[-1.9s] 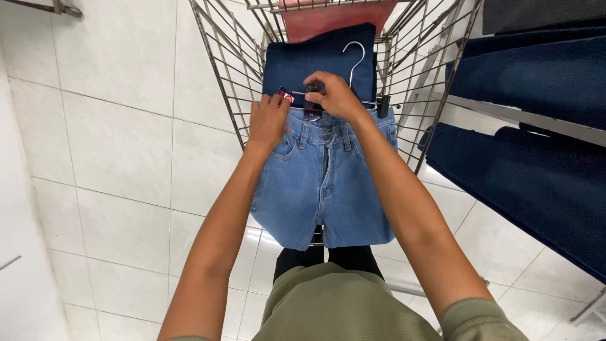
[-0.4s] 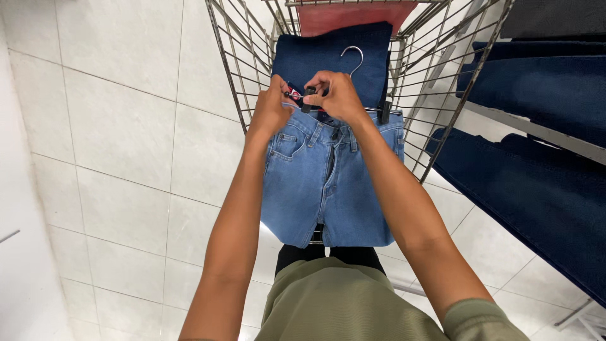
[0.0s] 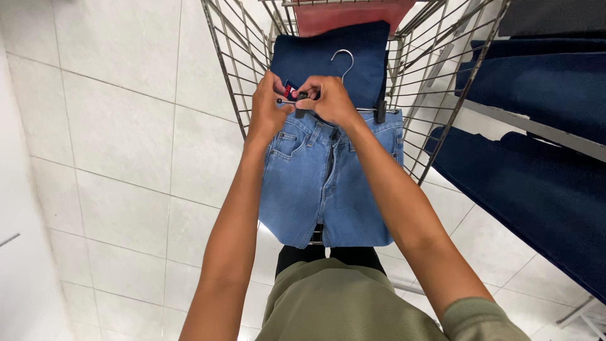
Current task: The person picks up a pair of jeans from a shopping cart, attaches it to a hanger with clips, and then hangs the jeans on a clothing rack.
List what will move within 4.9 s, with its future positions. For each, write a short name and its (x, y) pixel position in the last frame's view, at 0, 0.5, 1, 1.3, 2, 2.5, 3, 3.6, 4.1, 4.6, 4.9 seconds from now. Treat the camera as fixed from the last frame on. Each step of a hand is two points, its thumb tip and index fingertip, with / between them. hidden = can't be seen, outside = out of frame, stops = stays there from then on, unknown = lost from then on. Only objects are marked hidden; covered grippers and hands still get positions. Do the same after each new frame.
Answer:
left hand: (294, 107)/(283, 88) (301, 109)/(300, 90) (378, 119)/(381, 103) (387, 106)/(383, 97) (411, 81)/(396, 90) (413, 70)/(387, 104) (407, 72)/(383, 97) (407, 83)/(384, 103) (405, 80)/(385, 107) (308, 111)/(299, 92) (294, 118)/(292, 91)
right hand: (298, 105)/(300, 91) (356, 97)/(358, 81) (383, 133)/(401, 110) (397, 130)/(398, 122) (392, 131)/(396, 130) (395, 126)/(392, 125) (395, 126)/(392, 124) (401, 123)/(403, 121) (400, 121)/(403, 123) (385, 105)/(385, 86) (368, 117)/(366, 113)

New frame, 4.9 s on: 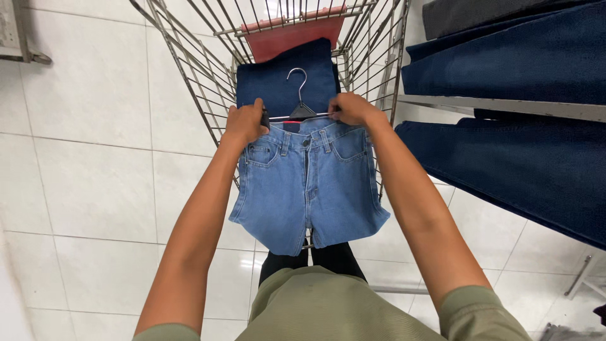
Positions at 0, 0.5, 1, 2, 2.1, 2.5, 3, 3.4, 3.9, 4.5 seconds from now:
light blue jeans with red tag: (309, 182) (309, 195) (324, 266) outside outside outside outside outside outside outside
metal hanger with black clips: (302, 111) (312, 122) (335, 201) outside outside outside outside outside outside outside
left hand: (265, 131)/(258, 107) (270, 144)/(263, 121) (276, 234)/(273, 214) outside outside outside outside outside outside outside
right hand: (331, 118)/(329, 115) (349, 135)/(349, 131) (390, 228)/(385, 218) outside outside outside outside outside outside outside

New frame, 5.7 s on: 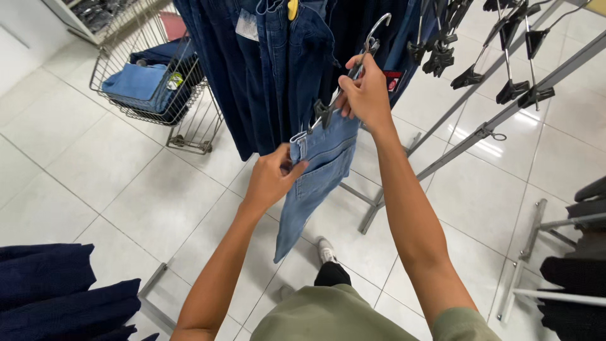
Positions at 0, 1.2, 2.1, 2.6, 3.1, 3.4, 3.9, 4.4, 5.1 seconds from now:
light blue jeans with red tag: (319, 175) (328, 80) (317, 81) (329, 60) (316, 58) (315, 61) (316, 75) (312, 83) (315, 82)
metal hanger with black clips: (355, 76) outside outside outside stops
left hand: (308, 165)/(293, 167) (308, 40)/(302, 51) (296, 34)/(289, 39) (306, 61)/(298, 61) (297, 82)/(276, 76) (295, 99)/(269, 95) (295, 113)/(282, 111) (292, 124)/(286, 131) (292, 139)/(285, 144)
right hand: (343, 81)/(346, 71) outside outside (339, 51)/(336, 43) (344, 70)/(350, 48) (336, 82)/(333, 73) (333, 110)/(342, 105) (333, 116)/(333, 108) (325, 131)/(322, 119)

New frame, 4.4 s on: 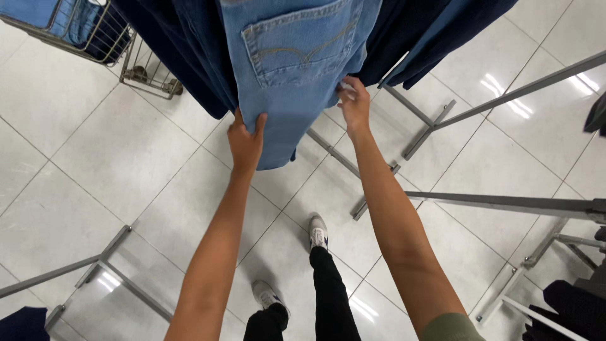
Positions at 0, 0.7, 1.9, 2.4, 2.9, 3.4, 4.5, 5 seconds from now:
light blue jeans with red tag: (295, 62) (300, 66) (298, 134) (300, 131) (311, 65) (311, 65) (311, 65) hidden
left hand: (266, 112)/(255, 120) (269, 125)/(260, 130) (284, 167)/(278, 167) (287, 175)/(282, 176) (270, 312)/(267, 309) (251, 289)/(250, 290) (212, 164)/(225, 167) (46, 84)/(69, 96)
right hand: (340, 90)/(343, 76) (323, 118)/(320, 95) (325, 154)/(325, 147) (328, 169)/(329, 162) (329, 300)/(331, 300) (319, 317)/(314, 314) (171, 133)/(183, 136) outside/(18, 63)

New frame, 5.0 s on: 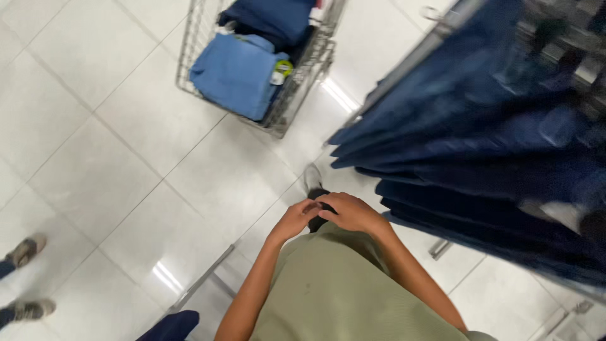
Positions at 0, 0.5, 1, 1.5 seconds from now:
light blue jeans with green tag: (237, 75) (237, 75) (243, 75) (233, 51)
left hand: (322, 208)/(321, 208) (247, 127)/(251, 128) (227, 83)/(221, 66) (220, 60)/(214, 32)
right hand: (318, 210)/(315, 198) (262, 110)/(262, 112) (256, 93)/(273, 91) (235, 84)/(252, 78)

